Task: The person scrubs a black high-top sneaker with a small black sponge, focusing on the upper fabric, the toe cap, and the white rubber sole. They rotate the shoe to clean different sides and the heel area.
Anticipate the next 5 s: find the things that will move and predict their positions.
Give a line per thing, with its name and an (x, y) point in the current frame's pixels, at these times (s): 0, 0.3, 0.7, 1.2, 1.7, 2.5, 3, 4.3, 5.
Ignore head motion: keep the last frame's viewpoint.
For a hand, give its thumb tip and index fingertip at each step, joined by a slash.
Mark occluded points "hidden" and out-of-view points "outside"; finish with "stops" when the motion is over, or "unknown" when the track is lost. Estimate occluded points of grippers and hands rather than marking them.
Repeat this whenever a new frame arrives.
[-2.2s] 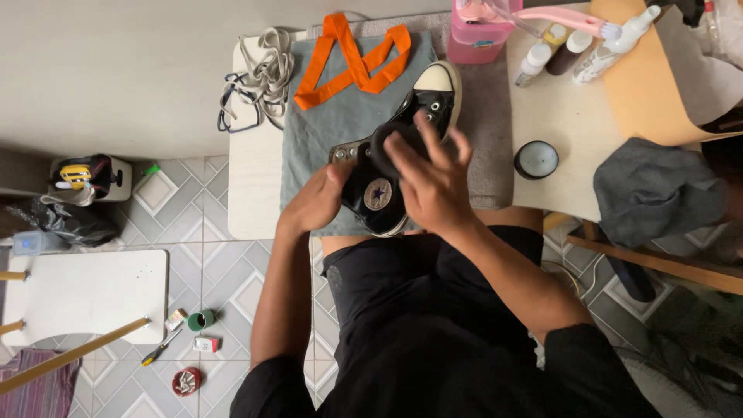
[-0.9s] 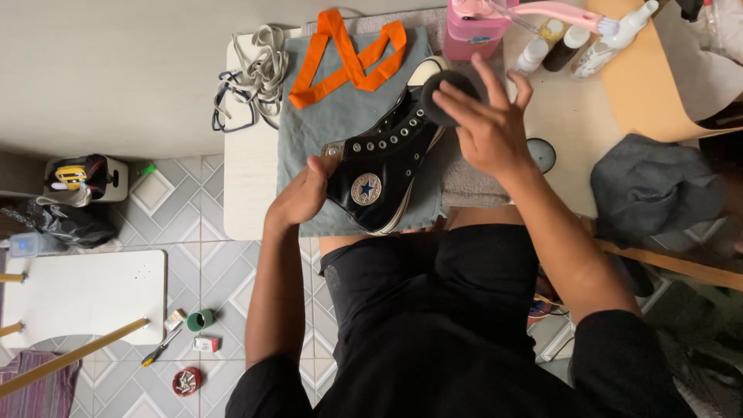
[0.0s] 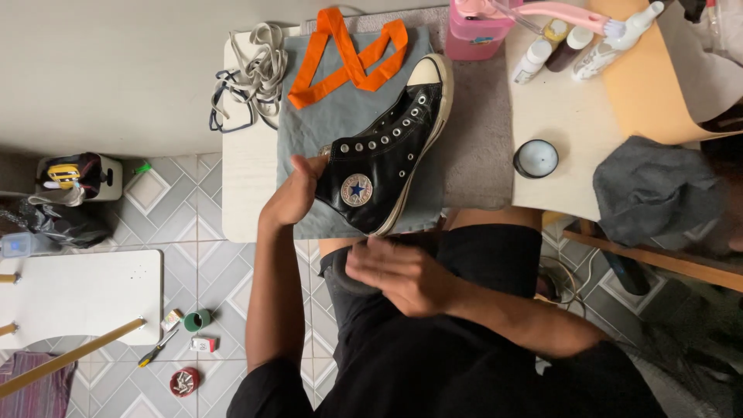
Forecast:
black high-top sneaker: (388, 149) (376, 150) (376, 150) (378, 150) (380, 151) (379, 151) (381, 144) (368, 101) (405, 87)
round black sponge pad: (358, 269) (429, 226) (414, 229) (417, 243) (398, 277) (373, 226) (490, 151) (551, 151) (553, 151)
left hand: (299, 151)/(350, 161) (263, 146)/(349, 172) (259, 151)/(343, 178) (264, 155)/(344, 181) (271, 154)/(354, 168) (282, 164)/(351, 172) (297, 165)/(353, 180) (240, 75)/(300, 90) outside/(413, 12)
right hand: (372, 278)/(344, 272) (436, 220)/(416, 169) (414, 225)/(375, 164) (420, 241)/(381, 182) (398, 274)/(351, 239) (385, 244)/(353, 248) (491, 179)/(486, 146) (547, 160)/(540, 142) (551, 170)/(542, 141)

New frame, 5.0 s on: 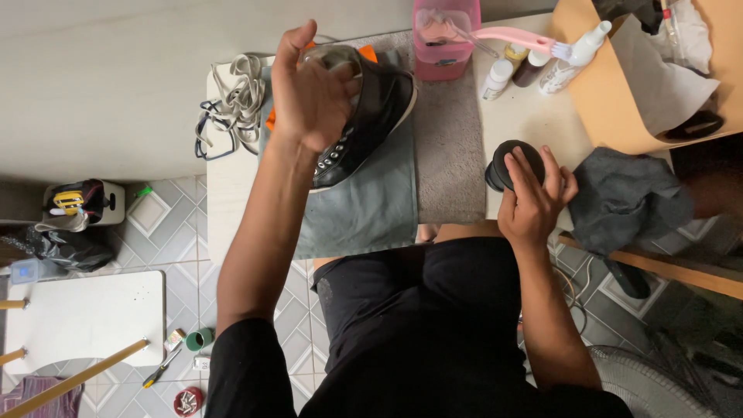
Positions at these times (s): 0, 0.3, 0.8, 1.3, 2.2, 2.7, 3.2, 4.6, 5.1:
black high-top sneaker: (362, 114) (363, 107) (355, 108) (358, 107) (359, 112) (351, 103) (331, 83) (347, 104) (362, 111)
round black sponge pad: (518, 165) (517, 165) (515, 167) (518, 167) (514, 169) (522, 169) (512, 66) (379, 117) (410, 112)
left hand: (309, 29)/(365, 44) (316, 19)/(364, 28) (390, 101)/(384, 98) (363, 79)/(374, 96) (360, 79)/(371, 95) (346, 62)/(345, 79) (307, 28)/(330, 28) (337, 67)/(359, 70) (360, 75)/(364, 80)
right hand: (518, 183)/(507, 155) (519, 184)/(508, 156) (512, 176)/(503, 157) (520, 183)/(507, 158) (512, 184)/(498, 160) (520, 185)/(517, 164) (528, 84)/(541, 53) (404, 122)/(364, 107) (427, 117)/(397, 101)

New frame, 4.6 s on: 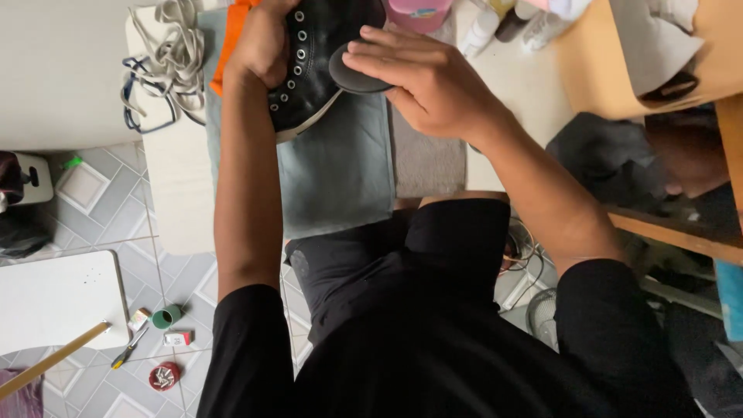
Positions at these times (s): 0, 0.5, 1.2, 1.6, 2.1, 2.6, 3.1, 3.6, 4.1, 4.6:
black high-top sneaker: (319, 49) (338, 58) outside outside outside outside outside outside outside outside
round black sponge pad: (366, 67) (405, 62) outside outside (318, 26) outside outside (292, 32) (320, 57) (329, 67)
left hand: outside/(331, 4) (333, 11)/(339, 18) outside outside outside outside outside outside outside outside
right hand: (395, 73)/(348, 55) (425, 68)/(390, 48) outside outside (325, 23)/(283, 29) outside outside (314, 56)/(273, 36) (347, 62)/(295, 61) (364, 67)/(298, 73)

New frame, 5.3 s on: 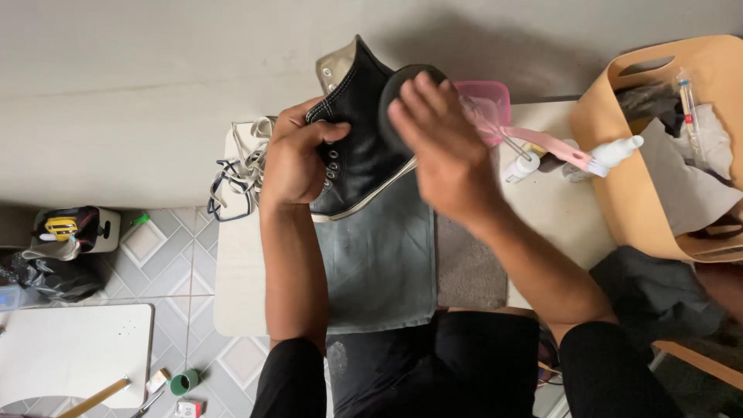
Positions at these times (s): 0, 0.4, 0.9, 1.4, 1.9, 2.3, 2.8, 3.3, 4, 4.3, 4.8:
black high-top sneaker: (365, 135) (375, 142) (388, 142) (370, 135) (339, 103) (336, 103) (338, 109) (337, 111) (389, 131) (399, 131) (372, 127)
round black sponge pad: (414, 109) (416, 106) (382, 151) (413, 121) (407, 124) (373, 195) (389, 203) (395, 209) (420, 207) (462, 83) (428, 101)
left hand: (346, 131)/(344, 126) (356, 143)/(364, 131) (351, 149)/(372, 140) (353, 126)/(363, 102) (311, 92)/(303, 63) (304, 90)/(289, 57) (306, 104)/(280, 74) (306, 105)/(281, 76) (358, 108)/(349, 70) (371, 118)/(370, 77) (334, 114)/(331, 70)
right hand: (423, 130)/(398, 107) (436, 135)/(423, 86) (403, 168)/(366, 160) (457, 148)/(416, 118) (435, 141)/(399, 114) (380, 198)/(351, 192) (394, 229)/(358, 226) (419, 214)/(379, 214) (432, 214)/(393, 203) (480, 105)/(470, 58) (437, 122)/(410, 99)

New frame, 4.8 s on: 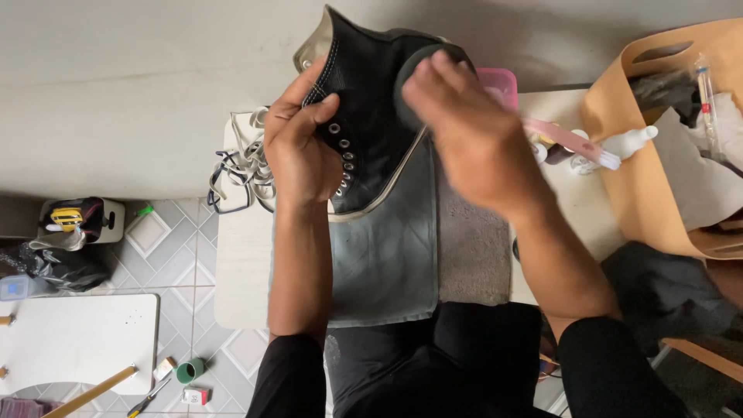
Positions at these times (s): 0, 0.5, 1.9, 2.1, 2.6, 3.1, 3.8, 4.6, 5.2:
black high-top sneaker: (374, 116) (368, 124) (373, 144) (359, 162) (346, 198) (344, 177) (299, 149) (333, 123) (412, 152)
round black sponge pad: (432, 88) (405, 97) (449, 108) (403, 180) (400, 258) (454, 178) (636, 243) (557, 266) (558, 178)
left hand: (334, 103)/(331, 55) (339, 121)/(348, 73) (332, 135)/(360, 97) (316, 132)/(343, 111) (286, 139)/(294, 136) (269, 139)/(270, 133) (251, 127)/(240, 140) (283, 113)/(268, 125) (346, 129)/(345, 108)
right hand: (441, 110)/(413, 86) (442, 110)/(416, 83) (476, 138)/(453, 101) (419, 212)/(387, 205) (442, 269)/(391, 257) (481, 172)/(454, 144) (674, 267)/(692, 223) (569, 290)/(544, 256) (573, 209)/(595, 186)

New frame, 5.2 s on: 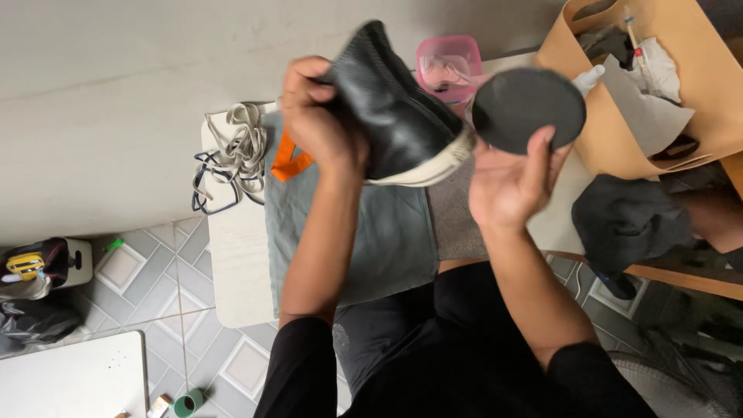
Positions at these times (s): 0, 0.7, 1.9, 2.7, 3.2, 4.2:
black high-top sneaker: (395, 114) (420, 121) (398, 131) (373, 117) (357, 110) (395, 182)
round black sponge pad: (528, 110) (505, 34) (503, 169) (431, 171) (425, 179) (491, 237)
left hand: (330, 100)/(327, 79) (366, 110)/(357, 42) (364, 91)/(353, 108) (330, 68)/(320, 109) (304, 59)/(302, 101) (387, 139)/(377, 146)
right hand: (545, 134)/(560, 112) (531, 47)/(547, 15) (474, 210)/(462, 177) (411, 183)/(399, 180) (405, 192)/(393, 193) (490, 277)/(481, 244)

